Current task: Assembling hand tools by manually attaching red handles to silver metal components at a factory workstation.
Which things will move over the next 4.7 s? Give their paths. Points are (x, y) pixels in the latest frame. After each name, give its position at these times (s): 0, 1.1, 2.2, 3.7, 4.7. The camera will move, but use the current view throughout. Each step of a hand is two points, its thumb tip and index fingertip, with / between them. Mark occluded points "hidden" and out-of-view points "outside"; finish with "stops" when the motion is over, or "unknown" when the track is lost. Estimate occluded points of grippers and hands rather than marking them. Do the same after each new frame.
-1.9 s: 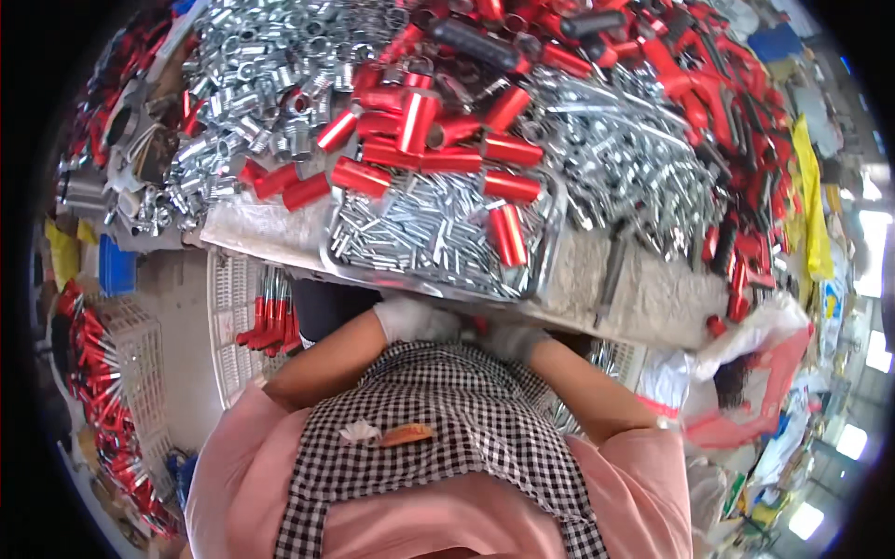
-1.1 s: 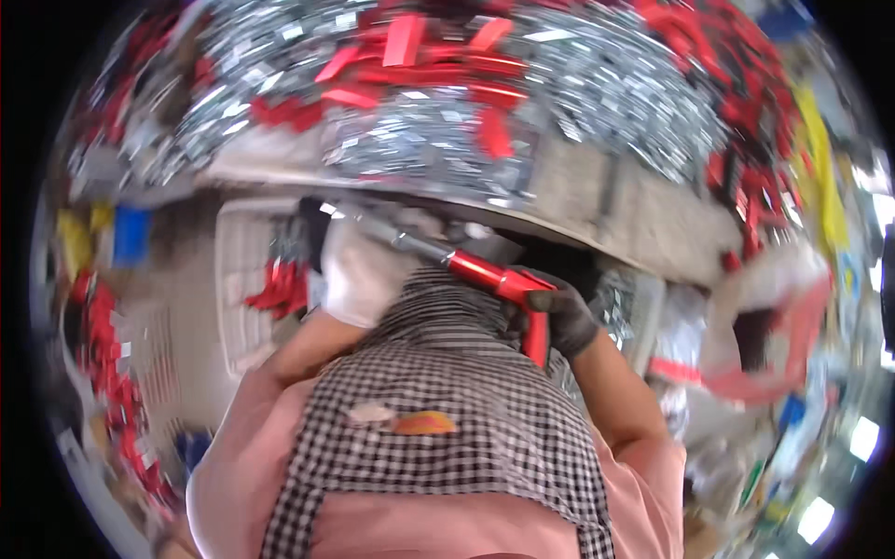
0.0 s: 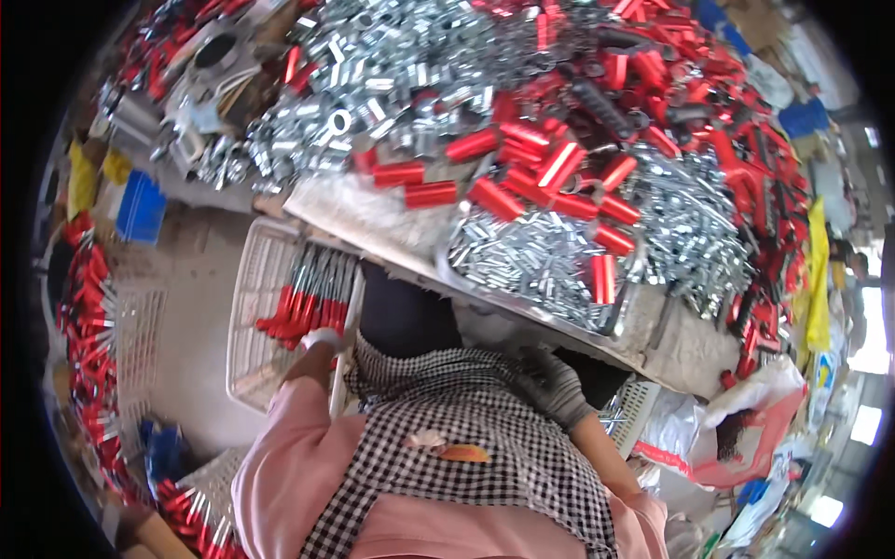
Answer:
steel rod with dark shaft: hidden (711, 179) (645, 321) (632, 311) (630, 309)
left hand: (350, 330)/(342, 329) (609, 320)/(606, 310) (649, 345)/(693, 291) outside outside
right hand: (516, 381)/(522, 351) (708, 196)/(705, 185) (629, 334)/(638, 294) (626, 327)/(626, 306) (627, 326)/(625, 304)

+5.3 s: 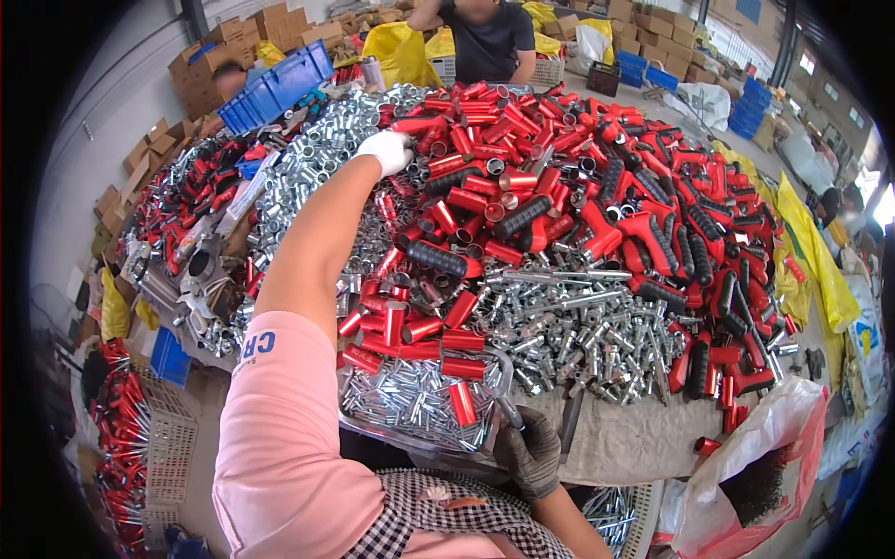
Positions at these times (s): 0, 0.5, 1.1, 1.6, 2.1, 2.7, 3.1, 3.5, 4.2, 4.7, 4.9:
steel rod with dark shaft: (512, 415) (511, 407) (523, 396) (479, 473) (485, 475) (566, 438) (560, 464) (533, 478) (455, 485) (432, 491) (434, 494)
narrow silver inner tube: hidden hidden (373, 186) (442, 470) (465, 466) (577, 395) (562, 420) (497, 444) (415, 479) (401, 481) (411, 485)
small metal collar: hidden hidden hidden hidden hidden (490, 300) (425, 334) (384, 407) (388, 474) (377, 474) (393, 479)
left hand: (414, 154)/(406, 150) (415, 164)/(404, 161) (359, 187)/(385, 182) (444, 484)/(458, 466) (456, 487)/(473, 468) (497, 328)/(487, 306) (435, 350)/(443, 325) (404, 436)/(413, 403) (405, 501)/(419, 476) (394, 504)/(412, 480) (402, 503)/(410, 477)
right hand: (508, 433)/(513, 412) (509, 423)/(514, 404) (516, 416)/(528, 396) (449, 483)/(464, 437) (453, 486)/(471, 441) (597, 399)/(558, 392) (573, 436)/(540, 427) (534, 479)/(528, 453) (452, 499)/(439, 467) (426, 500)/(408, 464) (413, 505)/(404, 465)

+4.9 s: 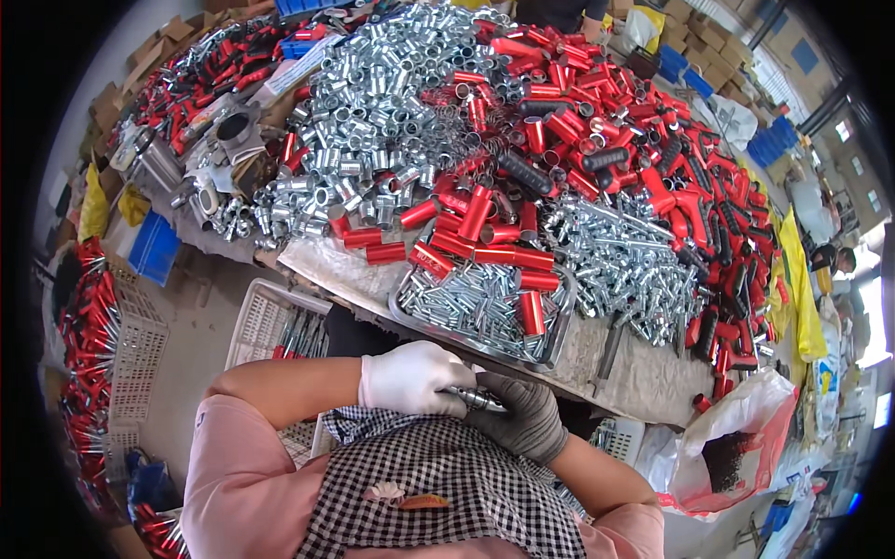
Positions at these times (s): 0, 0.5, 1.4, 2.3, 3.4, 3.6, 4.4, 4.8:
steel rod with dark shaft: (499, 407) (550, 376) (573, 354) (579, 343) (568, 386) (554, 394) hidden hidden
narrow silver inner tube: (473, 397) (524, 351) (554, 329) (564, 317) (551, 356) (528, 366) hidden hidden
small metal collar: (450, 390) (506, 332) hidden hidden hidden hidden hidden hidden
wide chrome outer tube: hidden hidden hidden hidden (495, 268) (476, 304) (487, 401) (506, 376)
left hand: (459, 417)/(469, 389) (509, 365)/(518, 334) (607, 231)/(599, 214) (566, 125)/(572, 112) (499, 257)/(484, 207) (479, 290)/(467, 259) (494, 370)/(490, 394) (494, 273)/(496, 262)
right hand: (468, 421)/(474, 373) (525, 386)/(532, 357) (556, 356)/(563, 334) (556, 345)/(568, 327) (553, 392)/(564, 371) (532, 395)/(550, 371) (477, 427)/(493, 383) (507, 407)/(518, 371)

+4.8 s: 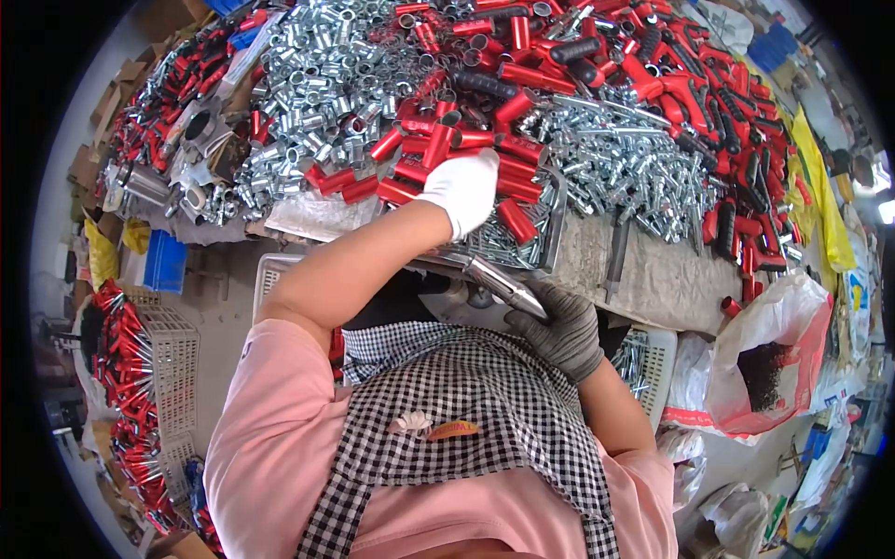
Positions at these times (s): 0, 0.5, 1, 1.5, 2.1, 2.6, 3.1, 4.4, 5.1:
wide chrome outer tube: (503, 286) (514, 294) (504, 324) (503, 333) (489, 331) (506, 330) (500, 324) (510, 279) (498, 287)
red metal sleeve: (439, 144) (439, 144) (439, 144) (439, 144) (439, 144) (439, 144) (439, 144) (446, 182) (457, 215)
left hand: (477, 182)/(478, 171) (502, 278)/(492, 267) (491, 280)/(487, 292) (478, 347)/(485, 328) (476, 336)/(489, 312) (483, 347)/(499, 314) (472, 341)/(479, 315) (434, 195)/(454, 132) (450, 220)/(470, 173)
right hand: (510, 321)/(517, 280) (509, 324)/(513, 279) (494, 341)/(515, 296) (502, 341)/(510, 304) (504, 360)/(497, 308) (527, 359)/(517, 315) (521, 358)/(514, 320) (541, 332)/(516, 291) (517, 334)/(496, 299)

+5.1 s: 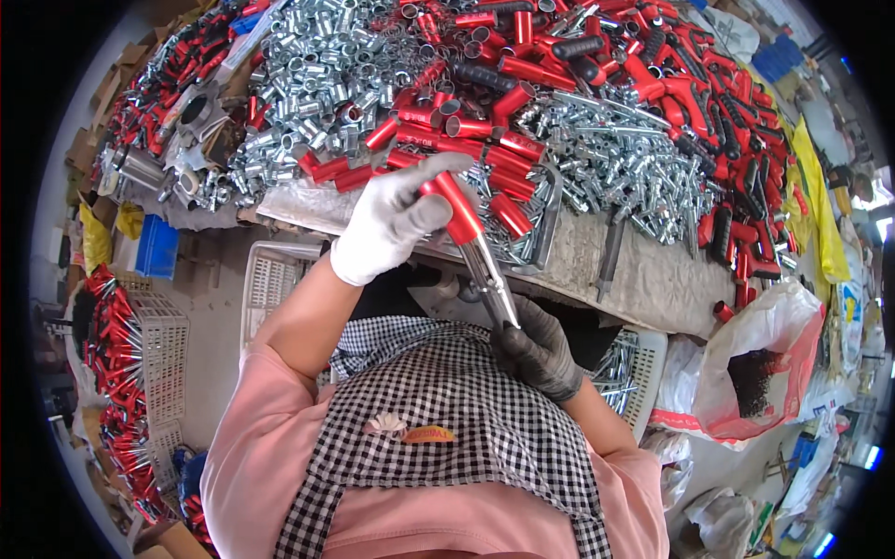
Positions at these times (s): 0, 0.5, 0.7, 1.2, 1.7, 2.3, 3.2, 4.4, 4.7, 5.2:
wide chrome outer tube: (491, 282) (485, 292) (460, 300) (436, 330) (418, 309) hidden hidden hidden hidden hidden
red metal sleeve: (453, 207) (474, 233) (464, 249) (449, 270) (430, 256) (456, 267) (444, 274) (462, 305) (456, 307) (461, 327)
dark coil spring: hidden hidden hidden hidden (484, 101) (483, 254) hidden hidden hidden hidden
red and black pistol-grip handle: hidden hidden hidden hidden hidden hidden (629, 102) (532, 311) (522, 318) (533, 323)
left hand: (445, 211)/(468, 165) (460, 211)/(497, 173) (495, 234)/(505, 217) (461, 318)/(464, 315) (454, 300)/(448, 300) (465, 291)/(457, 270) (457, 294)/(452, 274) (434, 315)/(433, 303) (430, 315)/(427, 301) (432, 357)/(429, 341)
right hand: (508, 331)/(488, 295) (503, 321)/(465, 294) (453, 334)/(443, 313) (528, 262)/(521, 240) (480, 116)/(486, 110) (484, 270)/(474, 241) (634, 134)/(621, 97) (514, 335)/(499, 300) (508, 326)/(493, 281) (527, 335)/(502, 315)

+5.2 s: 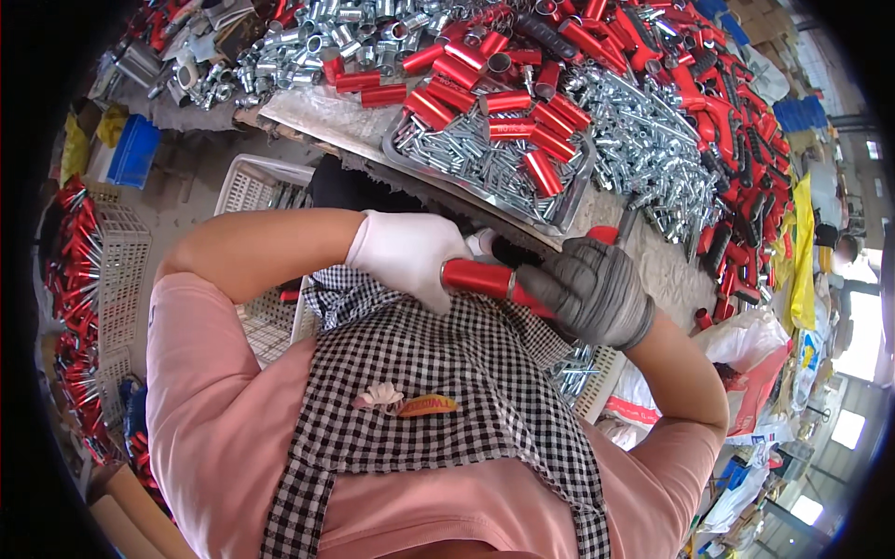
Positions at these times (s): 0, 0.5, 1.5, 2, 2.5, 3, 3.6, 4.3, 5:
wide chrome outer tube: hidden (446, 219) hidden hidden (458, 173) (395, 126) (451, 235) (460, 221) hidden
red metal sleeve: (477, 277) (487, 233) (482, 275) (485, 271) (491, 204) (444, 198) hidden hidden hidden
red and black pistol-grip handle: (552, 286) (559, 255) (558, 279) (561, 277) (530, 268) (484, 259) hidden hidden (351, 265)
short silver nozzle: hidden hidden hidden hidden hidden (344, 43) (480, 239) (501, 218) (421, 184)
left hand: (436, 304)/(433, 286) (443, 237)/(445, 217) (436, 302)/(440, 280) (430, 302)/(433, 287) (462, 144)/(484, 124) (378, 31)/(382, 97) (478, 314)/(487, 251) (483, 243)/(488, 197) (434, 219)/(426, 180)
right hand: (542, 298)/(525, 272) (538, 269)/(540, 241) (548, 293)/(520, 265) (552, 291)/(531, 267) (515, 279)/(502, 236) (454, 255)/(482, 217) (499, 198)/(514, 157) (509, 233)/(488, 203) (401, 55)/(399, 20)

